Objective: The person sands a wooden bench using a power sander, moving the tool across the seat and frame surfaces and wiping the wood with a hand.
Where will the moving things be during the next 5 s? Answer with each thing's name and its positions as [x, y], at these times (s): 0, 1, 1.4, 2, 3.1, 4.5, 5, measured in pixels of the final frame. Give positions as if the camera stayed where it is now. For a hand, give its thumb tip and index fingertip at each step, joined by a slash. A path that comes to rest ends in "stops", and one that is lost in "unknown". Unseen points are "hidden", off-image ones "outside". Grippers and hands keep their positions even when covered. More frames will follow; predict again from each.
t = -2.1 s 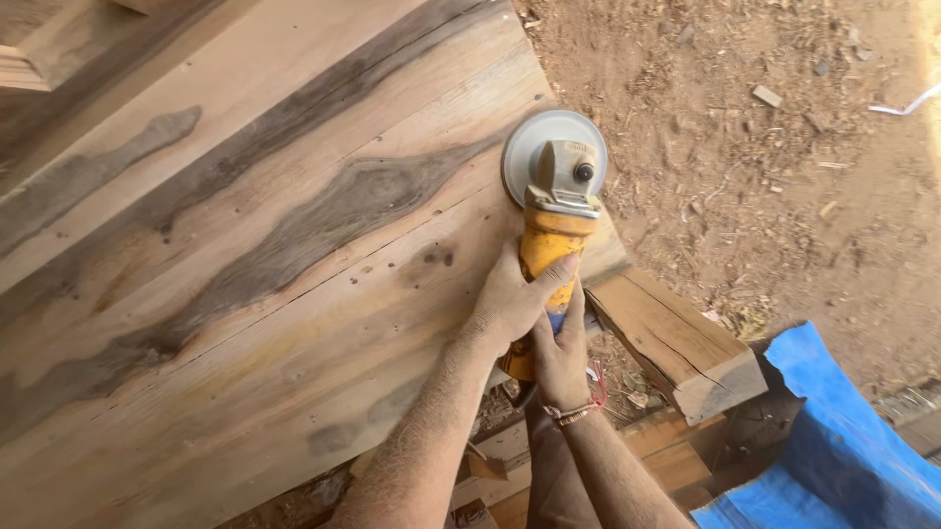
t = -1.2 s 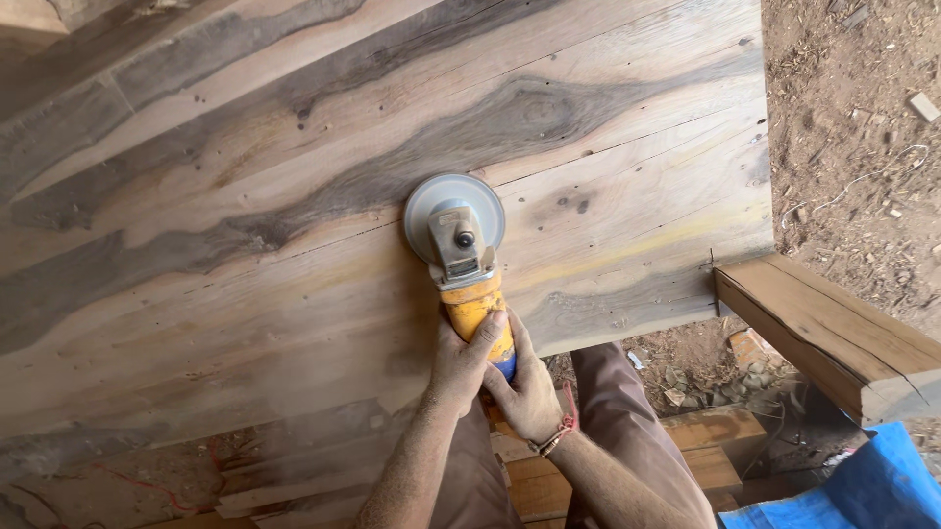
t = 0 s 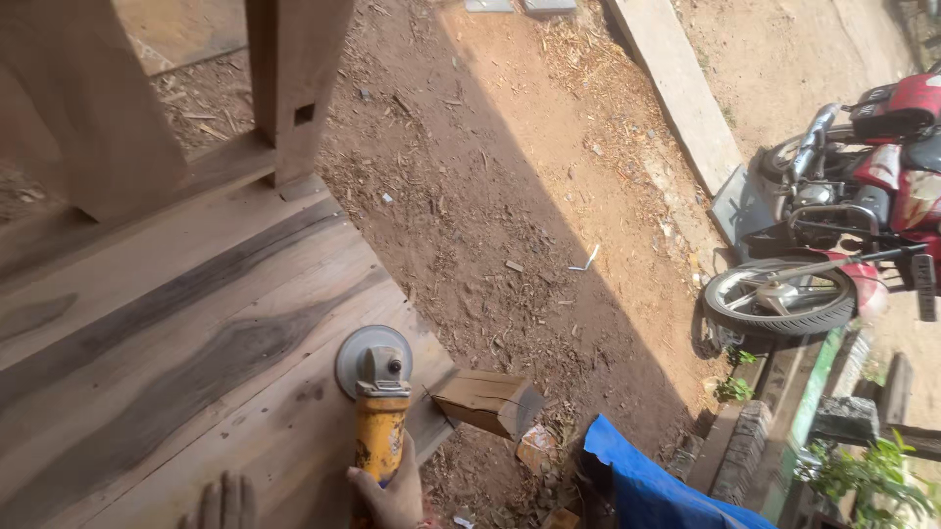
yellow angle grinder with sanding disc: [381, 407] outside [366, 405] [293, 458] [417, 383] outside [345, 398]
left hand: [267, 475]/[252, 452] outside/[152, 527] [369, 427]/[374, 400] [323, 463]/[323, 445] [441, 401]/[396, 396] outside [339, 405]/[346, 390]
right hand: [351, 470]/[394, 420] outside/[142, 514] [388, 472]/[411, 401] [325, 518]/[343, 428] [406, 457]/[434, 401] outside [385, 460]/[394, 393]

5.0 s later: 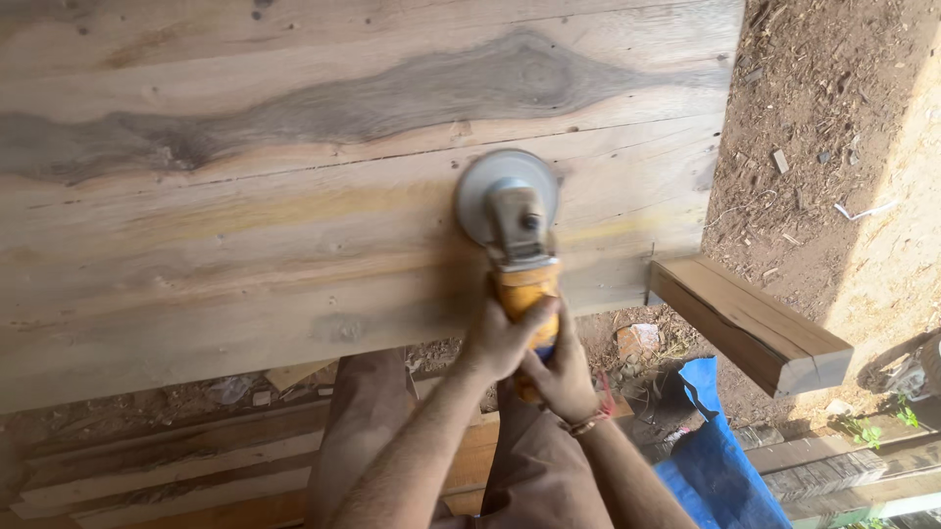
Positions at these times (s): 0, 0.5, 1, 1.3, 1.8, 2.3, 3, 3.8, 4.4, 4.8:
yellow angle grinder with sanding disc: [525, 273] [704, 227] [579, 242] [423, 227] [348, 268] [728, 286] [725, 277] [696, 331] [700, 352] [654, 346]
left hand: [552, 300]/[538, 271] [547, 240]/[499, 172] [347, 244]/[287, 185] [344, 328]/[278, 283] [393, 299]/[377, 268] [767, 343]/[711, 292] [749, 320]/[690, 277] [715, 375]/[666, 322] [736, 395]/[680, 342] [677, 382]/[625, 332]
right hand: [519, 348]/[556, 292] [663, 274]/[689, 256] [551, 305]/[576, 277] [417, 299]/[454, 238] [382, 344]/[404, 268] [680, 349]/[707, 317] [698, 346]/[727, 308] [666, 389]/[686, 357] [663, 408]/[693, 370] [645, 411]/[675, 359]

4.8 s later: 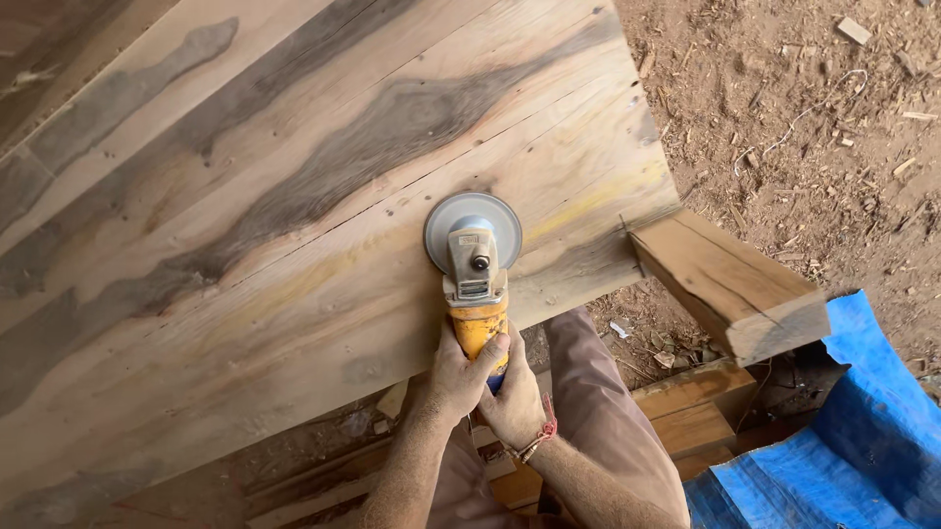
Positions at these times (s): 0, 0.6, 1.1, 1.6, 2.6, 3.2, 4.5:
yellow angle grinder with sanding disc: [478, 309] [398, 350] [253, 408] [423, 329] [774, 129] [514, 318] [741, 249]
left hand: [505, 338]/[468, 304] [422, 373]/[397, 350] [275, 418]/[288, 401] [444, 338]/[441, 322] [602, 226]/[565, 164] [509, 325]/[527, 304] [765, 269]/[725, 244]
right hand: [469, 372]/[507, 316] [405, 418]/[428, 350] [284, 463]/[296, 393] [449, 381]/[461, 317] [744, 192]/[769, 165] [548, 371]/[561, 309] [737, 321]/[776, 263]

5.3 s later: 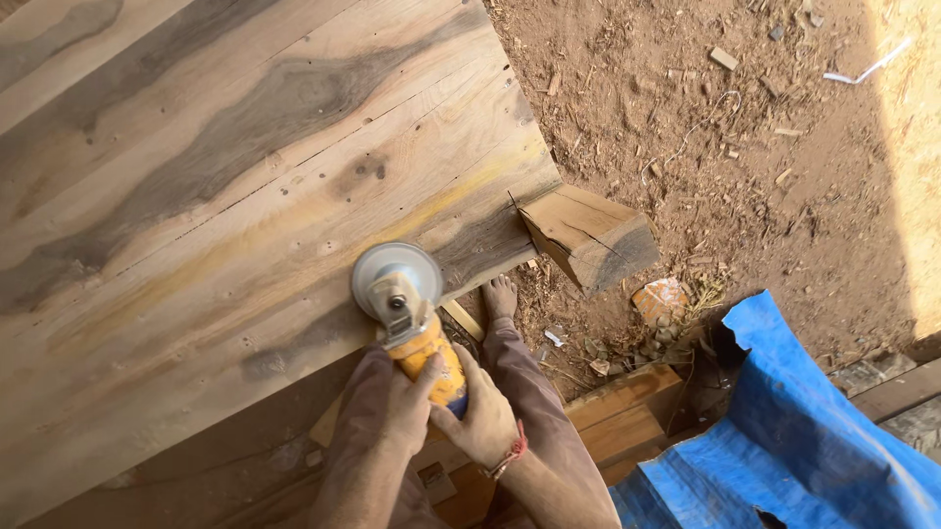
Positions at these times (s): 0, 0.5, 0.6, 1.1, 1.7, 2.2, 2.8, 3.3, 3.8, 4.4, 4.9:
yellow angle grinder with sanding disc: [413, 339] [610, 353] [752, 307] outside outside outside [248, 98] [388, 32] [376, 78] [360, 114] [327, 107]
left hand: [436, 361]/[423, 340] outside/[390, 439] outside/[400, 474] outside [701, 42]/[592, 133] outside [237, 74]/[270, 111] [386, 3]/[396, 64] [384, 49]/[403, 100] [372, 89]/[384, 122] [331, 78]/[348, 117]
right hand: [432, 409]/[462, 344] [605, 490]/[590, 376] [767, 455]/[704, 361] outside/[870, 155] unknown

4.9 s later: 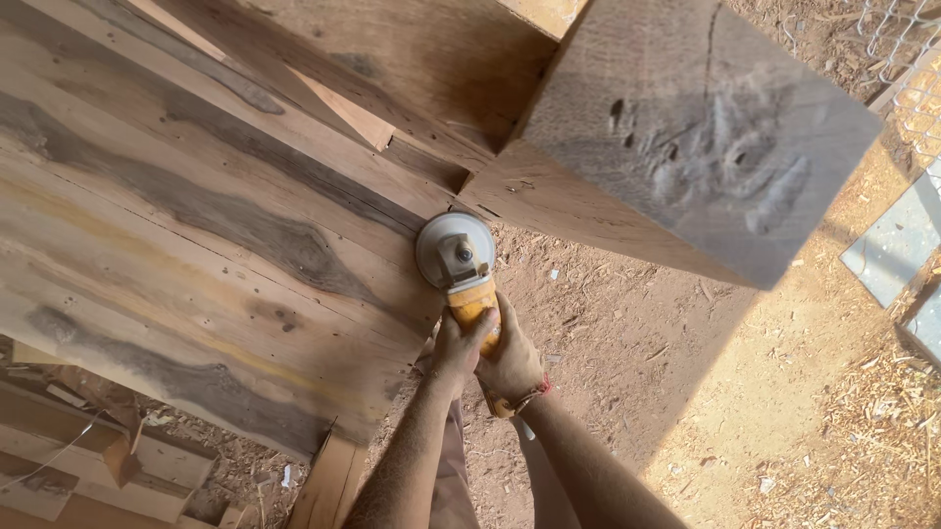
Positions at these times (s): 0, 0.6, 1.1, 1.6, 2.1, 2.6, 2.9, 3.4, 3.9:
yellow angle grinder with sanding disc: [470, 298] [492, 285] [493, 318] [531, 325] [531, 309] [527, 370] [552, 310] [503, 294] [520, 295]
left hand: [493, 308]/[469, 292] [519, 295]/[489, 286] [490, 277]/[460, 275] [556, 329]/[522, 319] [534, 287]/[505, 286] [499, 275]/[477, 278] [560, 288]/[530, 288] [530, 296]/[501, 289] [547, 311]/[507, 293]
right hand: [469, 347]/[502, 291] [496, 339]/[529, 272] [478, 326]/[489, 312] [535, 371]/[559, 324] [515, 346]/[541, 271] [485, 326]/[491, 301] [539, 346]/[561, 277] [514, 343]/[533, 287] [516, 350]/[546, 282]

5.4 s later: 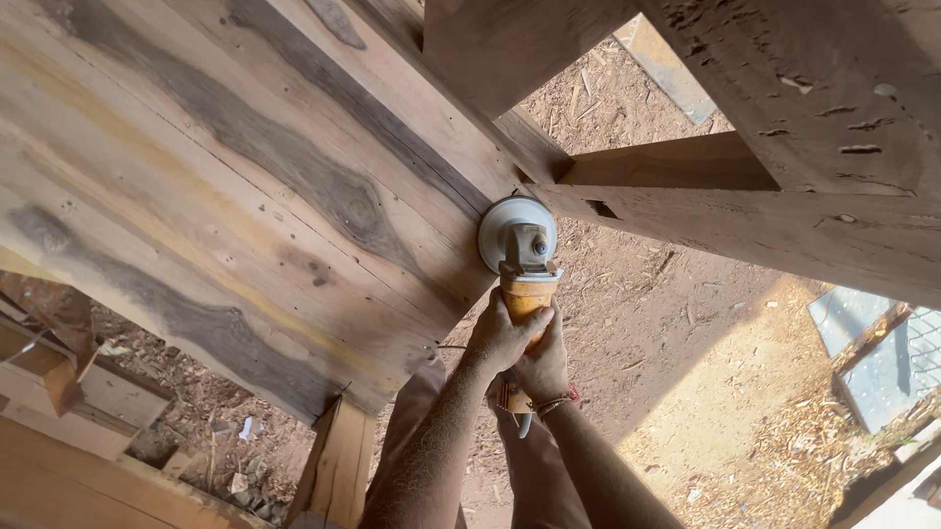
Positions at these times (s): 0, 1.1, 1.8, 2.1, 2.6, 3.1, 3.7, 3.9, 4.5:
yellow angle grinder with sanding disc: [528, 292] [504, 312] [382, 272] [382, 272] [389, 263] [379, 260] [421, 282] [397, 273] [344, 250]
left hand: [549, 312]/[514, 289] [520, 317]/[499, 310] [393, 269]/[384, 268] [390, 263]/[380, 261] [396, 255]/[388, 251] [384, 249]/[376, 249] [428, 273]/[414, 268] [402, 265]/[392, 262] [345, 241]/[353, 246]
right hand: [494, 340]/[547, 291] [547, 346]/[525, 287] [427, 285]/[382, 253] [424, 289]/[372, 253] [434, 280]/[377, 244] [420, 273]/[365, 239] [462, 294]/[406, 261] [441, 285]/[387, 251] [394, 256]/[336, 231]

